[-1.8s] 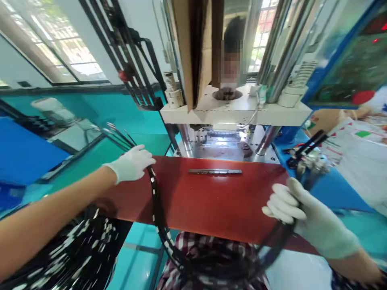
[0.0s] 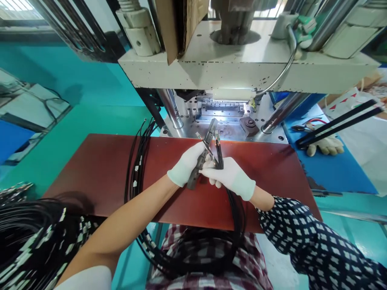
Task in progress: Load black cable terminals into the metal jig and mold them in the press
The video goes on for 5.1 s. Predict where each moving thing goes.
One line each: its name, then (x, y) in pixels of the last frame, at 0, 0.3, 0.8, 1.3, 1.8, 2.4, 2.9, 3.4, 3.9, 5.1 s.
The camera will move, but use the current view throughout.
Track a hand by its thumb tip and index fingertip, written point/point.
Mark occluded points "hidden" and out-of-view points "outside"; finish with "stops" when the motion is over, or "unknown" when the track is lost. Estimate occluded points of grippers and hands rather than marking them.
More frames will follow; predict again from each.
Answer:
bundle of black cables: (181, 269) (180, 263) (180, 262) (180, 259) (179, 258) (178, 259) (179, 259) (178, 257) (179, 259) (179, 260)
metal jig bar: (203, 155) (200, 152) (199, 151) (198, 152) (201, 155) (204, 154) (194, 148) (200, 155) stops
left hand: (207, 141)/(205, 158) (204, 141)/(203, 155) (205, 141)/(202, 153) (203, 143)/(200, 157) (205, 145)/(206, 160) (208, 149)/(204, 159) (200, 139)/(198, 152) (205, 145)/(204, 158) (204, 144)/(201, 155) (204, 145)/(206, 157)
right hand: (203, 171)/(210, 178) (202, 172)/(206, 176) (207, 162)/(208, 165) (206, 166)/(202, 168) (201, 174)/(208, 180) (201, 174)/(205, 176) (205, 163)/(204, 162) (202, 167)/(210, 175) (211, 153)/(213, 160) (210, 159)/(214, 165)

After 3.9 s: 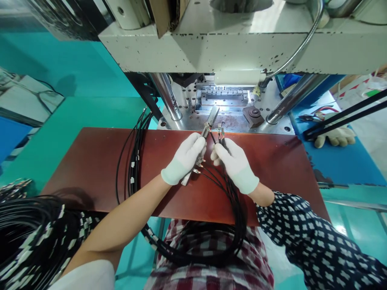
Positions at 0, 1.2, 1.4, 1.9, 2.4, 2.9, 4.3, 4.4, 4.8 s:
left hand: (205, 137)/(203, 149) (206, 138)/(208, 151) (206, 138)/(207, 151) (206, 139)/(204, 152) (209, 141)/(205, 152) (207, 140)/(208, 154) (208, 141)/(209, 152) (209, 142)/(209, 153) (211, 144)/(207, 155)
right hand: (213, 147)/(215, 154) (212, 153)/(216, 159) (212, 153)/(217, 161) (209, 154)/(214, 162) (208, 154)/(213, 163) (209, 155)/(215, 162) (219, 143)/(220, 153) (216, 150)/(222, 158) (214, 154)/(220, 162)

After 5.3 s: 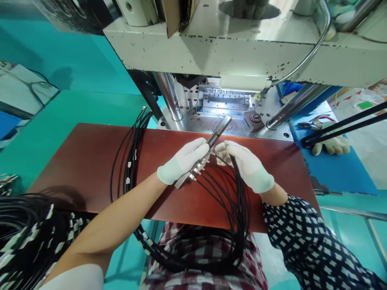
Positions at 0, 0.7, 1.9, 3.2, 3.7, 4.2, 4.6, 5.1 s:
bundle of black cables: (177, 263) (176, 264) (174, 264) outside (175, 275) (172, 264) (172, 267) (169, 270)
metal jig bar: (204, 151) (206, 155) (206, 159) hidden (208, 160) (206, 161) (204, 162) (198, 166)
left hand: (210, 145)/(207, 155) (214, 152)/(208, 161) (213, 155)/(214, 163) unknown
right hand: (225, 145)/(218, 153) (216, 152)/(225, 166) (224, 153)/(230, 166) (299, 135)/(272, 140) (235, 151)/(240, 165) (231, 151)/(235, 164) (237, 150)/(235, 158) (220, 173)/(228, 171)

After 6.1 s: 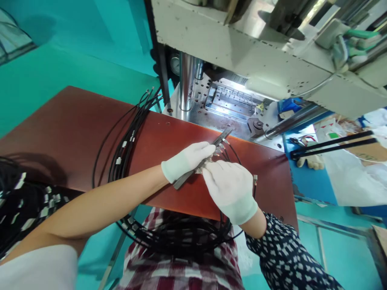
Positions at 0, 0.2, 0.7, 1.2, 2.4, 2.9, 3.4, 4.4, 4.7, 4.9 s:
bundle of black cables: (163, 243) (163, 242) (164, 249) (155, 242) (160, 236) (160, 232) (160, 232) stops
right hand: (206, 167)/(209, 174) (229, 174)/(231, 171) (223, 198)/(217, 192) (203, 182)/(204, 187) (209, 177)/(209, 179) (211, 174)/(213, 175) (216, 171)/(217, 170) (219, 168)/(220, 168) (223, 163)/(224, 168) (222, 163)/(222, 170)

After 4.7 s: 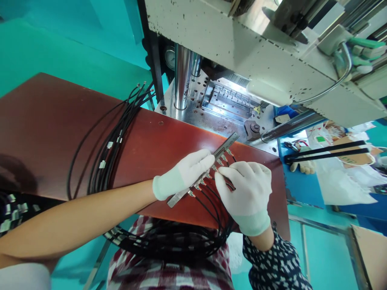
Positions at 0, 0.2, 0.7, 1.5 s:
right hand: (221, 169)/(221, 175) (219, 168)/(219, 176) (229, 166)/(228, 167) (232, 163)/(231, 165)

